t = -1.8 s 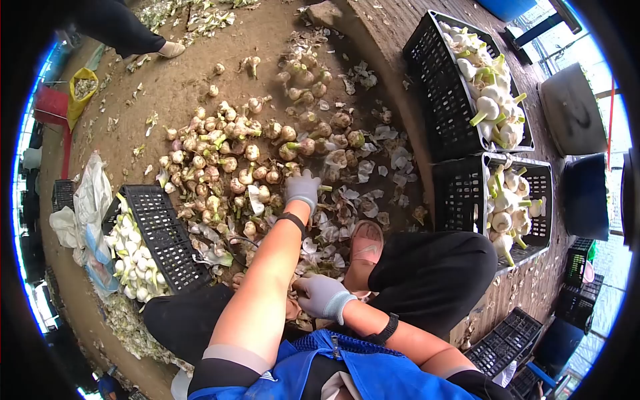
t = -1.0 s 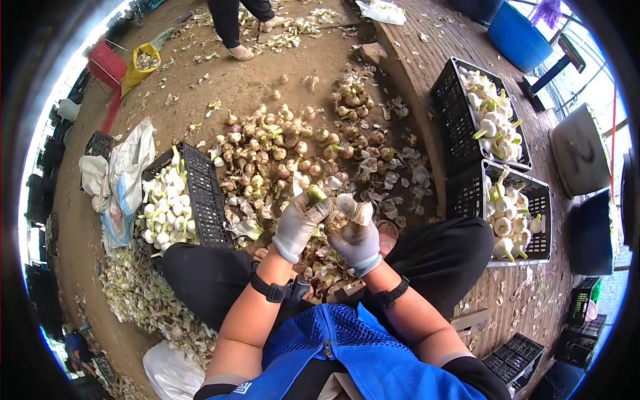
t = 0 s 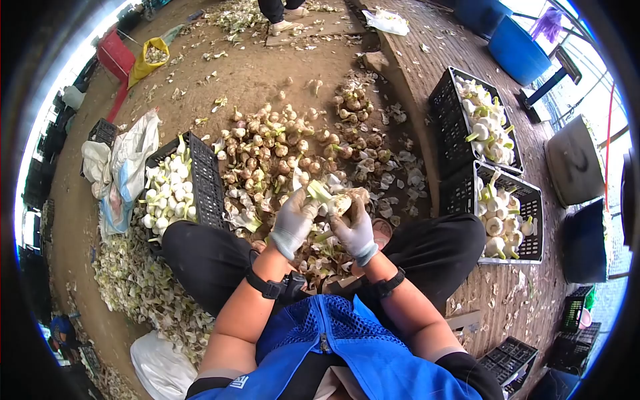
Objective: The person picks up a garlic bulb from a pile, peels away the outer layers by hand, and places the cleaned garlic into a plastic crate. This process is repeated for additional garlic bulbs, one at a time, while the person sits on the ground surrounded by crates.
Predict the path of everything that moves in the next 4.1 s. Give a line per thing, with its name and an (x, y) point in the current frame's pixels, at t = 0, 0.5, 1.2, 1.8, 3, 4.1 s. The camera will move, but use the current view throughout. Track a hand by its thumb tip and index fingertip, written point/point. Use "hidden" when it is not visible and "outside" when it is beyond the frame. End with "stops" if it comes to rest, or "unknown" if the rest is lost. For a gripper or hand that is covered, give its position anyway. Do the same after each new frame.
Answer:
white garlic bulb with green stem: (338, 205) (336, 212) (330, 218) (335, 216) (334, 210) (149, 182)
left hand: (317, 202)/(318, 185) (321, 208)/(323, 191) (328, 217)/(330, 210) (330, 222)/(331, 200) (321, 207)/(323, 200) (147, 191)/(146, 191)
right hand: (331, 217)/(337, 196) (325, 223)/(339, 192) (347, 209)/(334, 213) (346, 207)/(335, 200) (349, 208)/(336, 216) (303, 237)/(302, 237)

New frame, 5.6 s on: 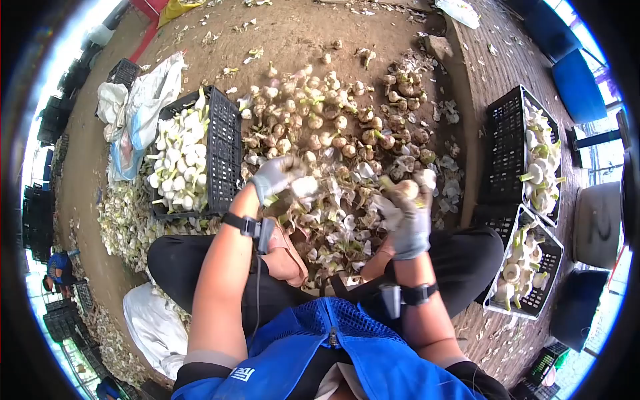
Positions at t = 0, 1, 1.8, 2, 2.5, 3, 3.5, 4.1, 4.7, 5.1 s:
white garlic bulb with short stem: (406, 190) (362, 189) (297, 218) (313, 215) (314, 205) (310, 204) (326, 208) (338, 200) (321, 194) (326, 194)
left hand: (304, 187)/(305, 178) (346, 201)/(347, 172) (280, 214)/(272, 183) (301, 204)/(296, 177) (294, 200)/(294, 171) (291, 194)/(286, 168) (302, 211)/(309, 198) (308, 220)/(312, 193) (307, 217)/(315, 208) (310, 210)/(307, 203)
right hand: (394, 195)/(411, 177) (351, 206)/(360, 177) (286, 237)/(308, 208) (298, 232)/(318, 213) (303, 219)/(318, 201) (309, 215)/(315, 197) (344, 200)/(324, 185) (351, 188)/(344, 175) (334, 201)/(333, 187) (354, 198)/(349, 191)

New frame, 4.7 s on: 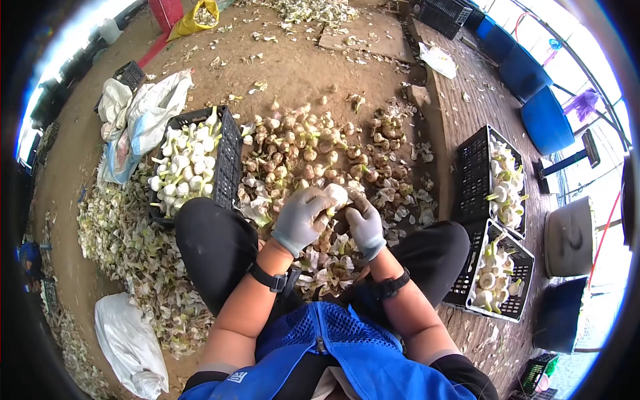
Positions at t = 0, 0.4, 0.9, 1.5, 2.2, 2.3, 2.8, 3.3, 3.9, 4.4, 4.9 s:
white garlic bulb with short stem: (335, 197) (337, 199) (335, 203) (241, 136) hidden hidden hidden hidden hidden hidden hidden
pinkish garlic bulb: hidden hidden hidden hidden hidden (297, 172) (354, 205) (364, 216) (367, 231) (362, 213) (365, 217)
left hand: (324, 214)/(333, 204) (326, 209)/(325, 202) (317, 200)/(319, 193) (236, 140)/(239, 139) (294, 166)/(294, 155) (305, 177)/(299, 167) (342, 197)/(347, 191) (352, 199)/(353, 182) (316, 203)/(324, 196) (346, 197)/(349, 189) (356, 204)/(355, 183)
right hand: (343, 205)/(341, 195) (356, 206)/(352, 200) (357, 200)/(348, 206) (335, 226)/(333, 214) (316, 253)/(312, 239) (317, 250)/(313, 238) (358, 206)/(354, 204) (356, 226)/(371, 215) (386, 214)/(355, 206) (357, 226)/(370, 207) (360, 225)/(368, 221)

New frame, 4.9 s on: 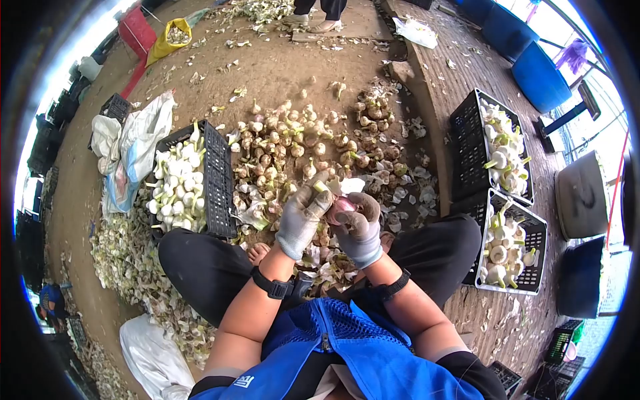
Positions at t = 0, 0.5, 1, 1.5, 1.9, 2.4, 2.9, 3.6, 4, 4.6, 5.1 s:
pinkish garlic bulb: (341, 209) (343, 201) (339, 218) (333, 195) (318, 192) (318, 197) (325, 202) (326, 197) (319, 196) (169, 144) hidden
left hand: (328, 196)/(326, 175) (328, 207)/(333, 198) (300, 216)/(306, 192) (325, 212)/(323, 206) (303, 214)/(304, 211) (300, 210)/(297, 204) (297, 204)/(310, 195) (311, 211)/(325, 211) (308, 206)/(310, 196) (195, 139)/(194, 125) (256, 175)/(254, 173)
right hand: (339, 218)/(342, 212) (358, 201)/(347, 186) (353, 209)/(333, 195) (352, 201)/(355, 195) (355, 197)/(357, 196) (383, 187)/(381, 191) (398, 195)/(395, 199) (353, 193)/(348, 182) (330, 204)/(330, 192) (304, 239)/(306, 237) (314, 234)/(310, 224)

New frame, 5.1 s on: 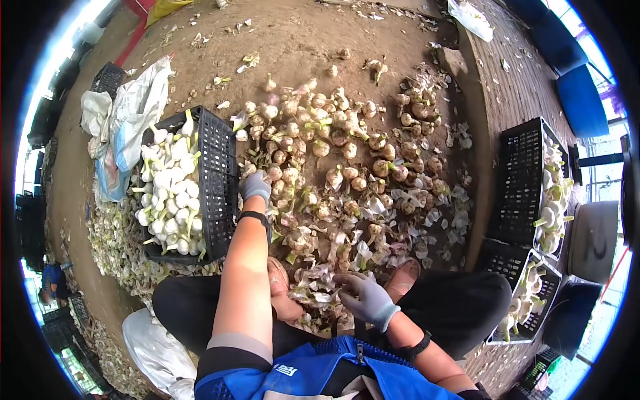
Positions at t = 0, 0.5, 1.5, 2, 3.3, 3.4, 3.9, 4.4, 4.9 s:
round white garlic bulb: (258, 177) (356, 263) (383, 316) (378, 333) (369, 305) (364, 303) (363, 306) (361, 309) (361, 319)
left hand: (267, 178)/(264, 174) (344, 265)/(344, 253) (346, 309)/(367, 300) (319, 292)/(337, 287) (358, 325)/(354, 318) (355, 326)/(353, 321) (344, 333)/(341, 331) (343, 329)/(340, 330) (330, 320)/(340, 308)
right hand: (342, 296)/(337, 280) (356, 285)/(375, 250) (393, 330)/(395, 298) (410, 328)/(372, 286) (383, 307)/(378, 273) (374, 306)/(376, 273) (391, 288)/(392, 289) (389, 293)/(385, 298) (379, 328)/(379, 323)

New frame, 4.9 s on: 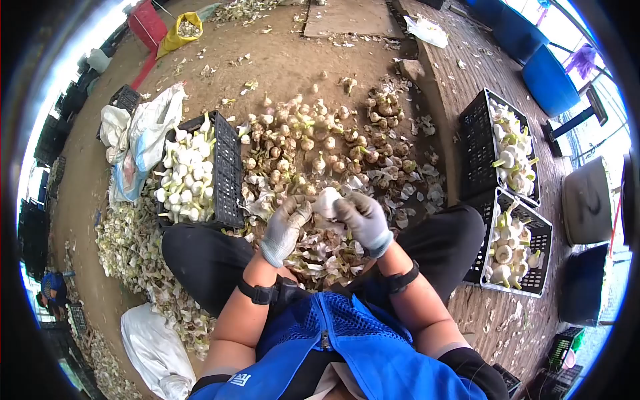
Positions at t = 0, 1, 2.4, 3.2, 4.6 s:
garlic bulb with long green stem: hidden hidden hidden (328, 187) (344, 211)
left hand: (303, 202)/(313, 199) (322, 211)/(327, 206) (240, 163)/(241, 149) (316, 183)/(319, 177) (308, 200)/(314, 184)
right hand: (341, 204)/(344, 210) (338, 202)/(340, 201) (312, 249)/(310, 236) (337, 183)/(333, 180) (352, 196)/(332, 186)

